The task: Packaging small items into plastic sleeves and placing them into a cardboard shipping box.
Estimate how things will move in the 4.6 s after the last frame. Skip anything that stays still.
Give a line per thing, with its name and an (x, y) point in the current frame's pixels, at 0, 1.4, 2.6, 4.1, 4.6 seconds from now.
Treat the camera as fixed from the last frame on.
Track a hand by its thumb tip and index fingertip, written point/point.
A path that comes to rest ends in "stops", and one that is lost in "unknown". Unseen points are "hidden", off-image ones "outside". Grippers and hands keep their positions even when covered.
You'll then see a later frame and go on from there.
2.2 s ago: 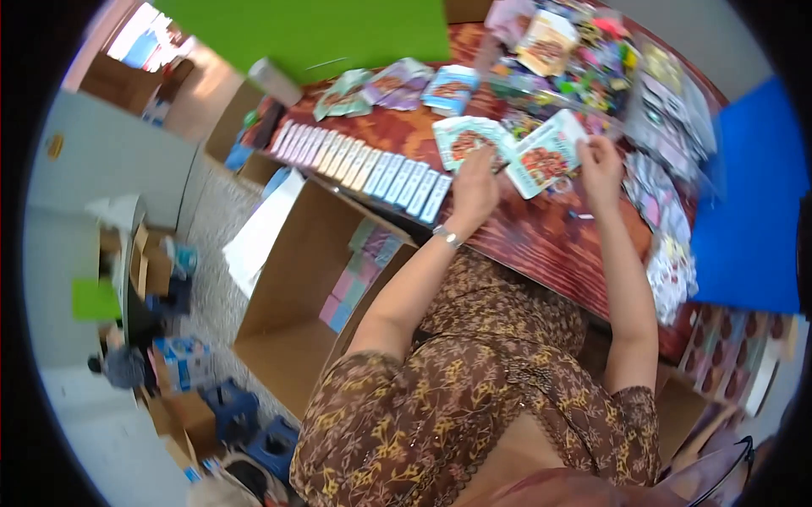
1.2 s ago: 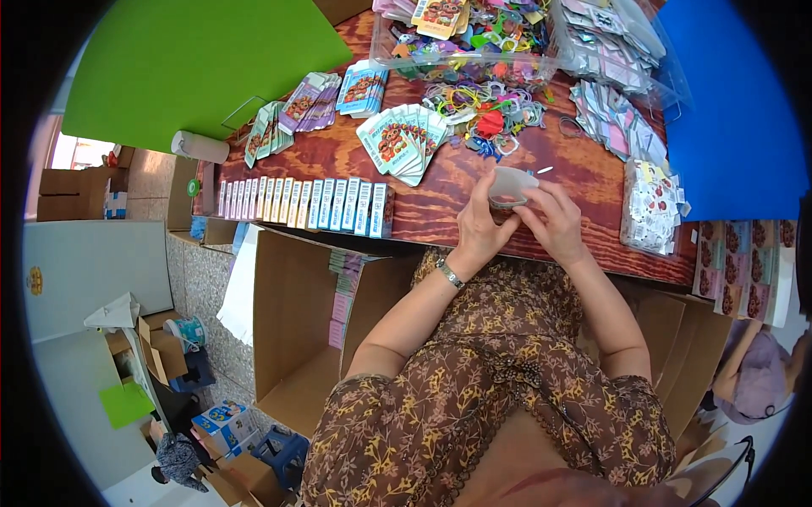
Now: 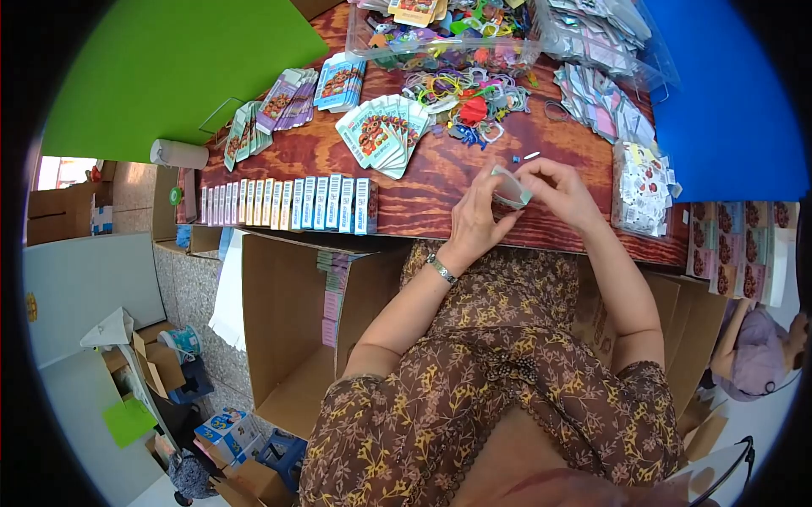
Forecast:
mint green printed carton: (509, 190) (505, 186) (511, 189) (548, 183) (569, 165)
mint green printed carton: hidden hidden hidden (385, 120) (474, 160)
left hand: (515, 212)/(499, 174) (511, 207)/(497, 160) (516, 211)/(503, 160) (396, 126)/(339, 118) (488, 180)/(453, 139)
right hand: (522, 179)/(516, 176) (527, 190)/(521, 177) (535, 196)/(526, 181) (542, 171)/(544, 135) (494, 185)/(496, 151)

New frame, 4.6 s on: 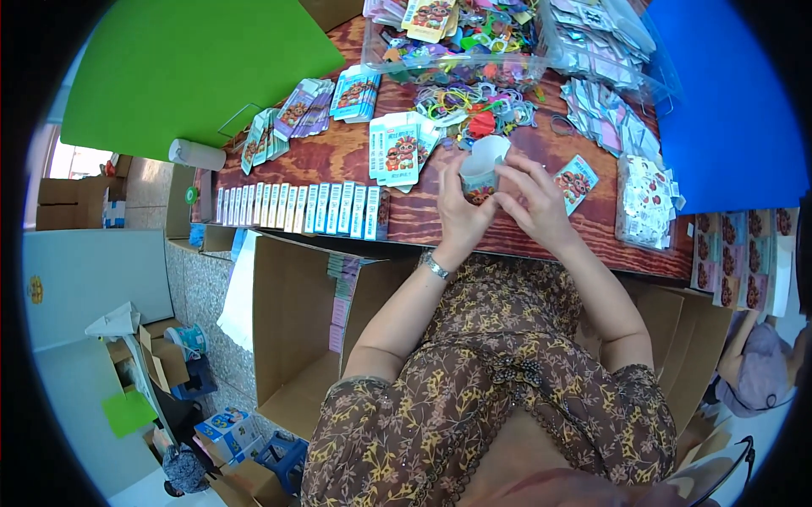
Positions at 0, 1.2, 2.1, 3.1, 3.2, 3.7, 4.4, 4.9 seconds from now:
mint green printed carton: (481, 172) (512, 200) (498, 198) (504, 190) (504, 192) (503, 190) (515, 192) (562, 172)
left hand: (494, 192)/(461, 152) (521, 221)/(501, 181) (515, 214)/(487, 168) (513, 209)/(493, 170) (514, 209)/(493, 170) (511, 209)/(497, 171) (527, 206)/(502, 156) (462, 142)/(407, 108)
right hand: (499, 196)/(501, 163) (530, 182)/(513, 184) (512, 197)/(504, 176) (522, 198)/(515, 181) (525, 198)/(522, 182) (522, 206)/(520, 193) (525, 194)/(523, 179) (593, 160)/(591, 148)

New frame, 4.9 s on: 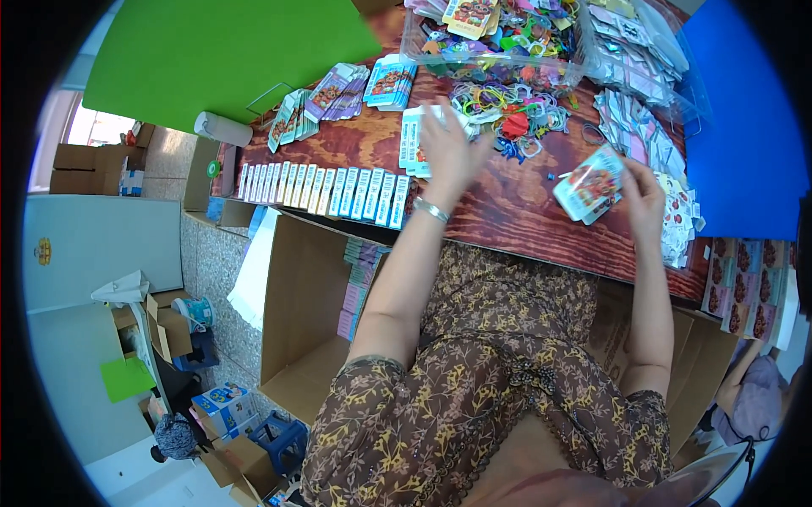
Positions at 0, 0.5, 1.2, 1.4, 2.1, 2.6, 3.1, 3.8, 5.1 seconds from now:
mint green printed carton: (420, 139) (481, 132) (539, 200) (530, 202) (528, 196) (537, 197) (538, 197) (536, 208) (579, 152)
mint green printed carton: hidden hidden (425, 143) (425, 143) (425, 143) (425, 143) (425, 143) (425, 143) (525, 196)
left hand: (496, 142)/(444, 101) (497, 154)/(455, 109) (537, 226)/(528, 185) (537, 225)/(523, 181) (538, 221)/(530, 176) (539, 220)/(534, 174) (541, 215)/(530, 169) (544, 220)/(528, 168) (530, 217)/(515, 183)
right hand: (621, 173)/(620, 161) (577, 181)/(583, 155) (560, 189)/(553, 181) (542, 201)/(540, 187) (546, 209)/(533, 190) (552, 207)/(553, 196) (552, 211)/(553, 202) (561, 194)/(563, 188) (534, 216)/(538, 200)

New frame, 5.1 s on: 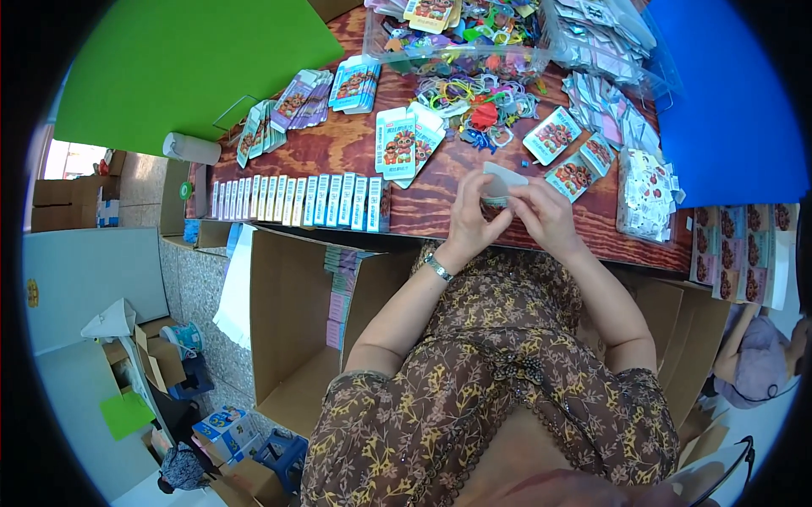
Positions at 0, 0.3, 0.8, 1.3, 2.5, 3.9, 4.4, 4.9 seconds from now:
mint green printed carton: (500, 186) (508, 194) (501, 196) (502, 197) (511, 194) hidden (558, 97) (558, 97)
mint green printed carton: (396, 144) (396, 144) (396, 144) (396, 144) (396, 144) (395, 128) (465, 133) (501, 187)
left hand: (507, 206)/(488, 174) (514, 218)/(496, 181) (517, 218)/(487, 172) (515, 215)/(497, 172) (518, 216)/(501, 169) (422, 138)/(374, 117) (484, 155)/(430, 113) (511, 204)/(485, 168)
right hand: (511, 205)/(513, 189) (535, 186)/(531, 180) (517, 194)/(512, 182) (521, 200)/(505, 185) (531, 201)/(521, 165) (576, 145)/(584, 109) (503, 182)/(506, 146) (512, 202)/(524, 171)

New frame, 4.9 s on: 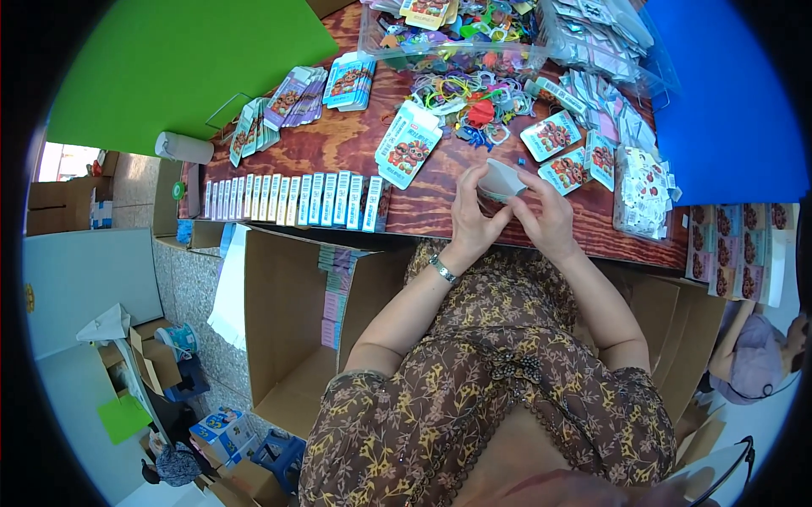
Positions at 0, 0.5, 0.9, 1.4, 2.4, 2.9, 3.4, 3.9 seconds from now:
mint green printed carton: (499, 185) (503, 187) (500, 192) (498, 191) (506, 187) (566, 145) stops
mint green printed carton: (407, 148) (407, 148) (407, 148) (407, 148) (407, 148) (414, 134) (480, 170) (501, 191)
left hand: (508, 202)/(483, 166) (511, 210)/(493, 177) (514, 212)/(488, 169) (510, 210)/(486, 166) (511, 208)/(496, 168) (437, 155)/(395, 120) (496, 190)/(461, 153) (515, 215)/(494, 177)
right hand: (510, 200)/(522, 169) (524, 198)/(518, 183) (515, 186)/(508, 175) (513, 190)/(500, 179) (518, 203)/(516, 189) (568, 151)/(580, 116) (495, 194)/(503, 168) (518, 201)/(519, 191)

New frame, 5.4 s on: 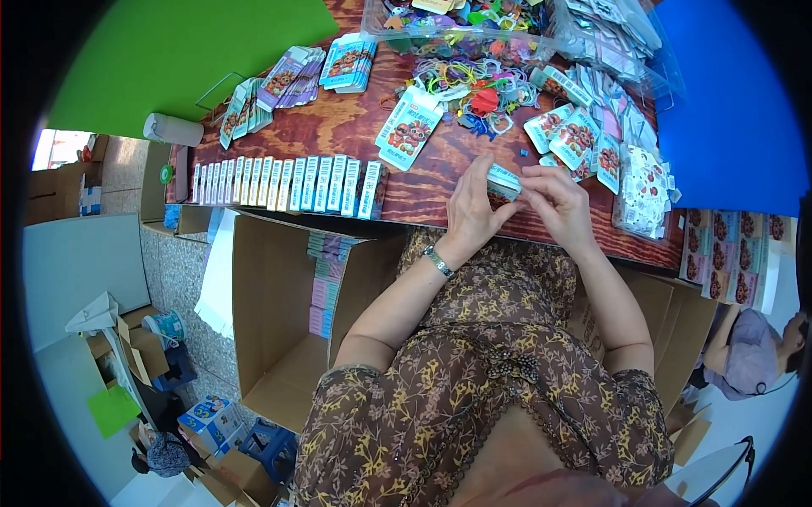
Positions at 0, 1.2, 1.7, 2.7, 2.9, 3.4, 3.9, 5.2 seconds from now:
mint green printed carton: (502, 185) (573, 143) (577, 138) (609, 138) (608, 132) (614, 139) (559, 150) (522, 146)
flat mint green carton blanks: (410, 129) (397, 122) (401, 94) (251, 105) stops
left hand: (515, 204)/(489, 154) (459, 130)/(418, 88) (422, 124)/(376, 77) (394, 55)/(402, 22) (510, 117)/(532, 91) (572, 171)/(584, 111) (546, 172)/(539, 114) (519, 175)/(496, 125)
right hand: (528, 192)/(525, 181) (599, 136)/(603, 122) (577, 149)/(586, 116) (602, 174)/(601, 147) (597, 167)/(596, 143) (612, 159)/(617, 135) (615, 139)/(619, 135) (575, 138)/(576, 126)

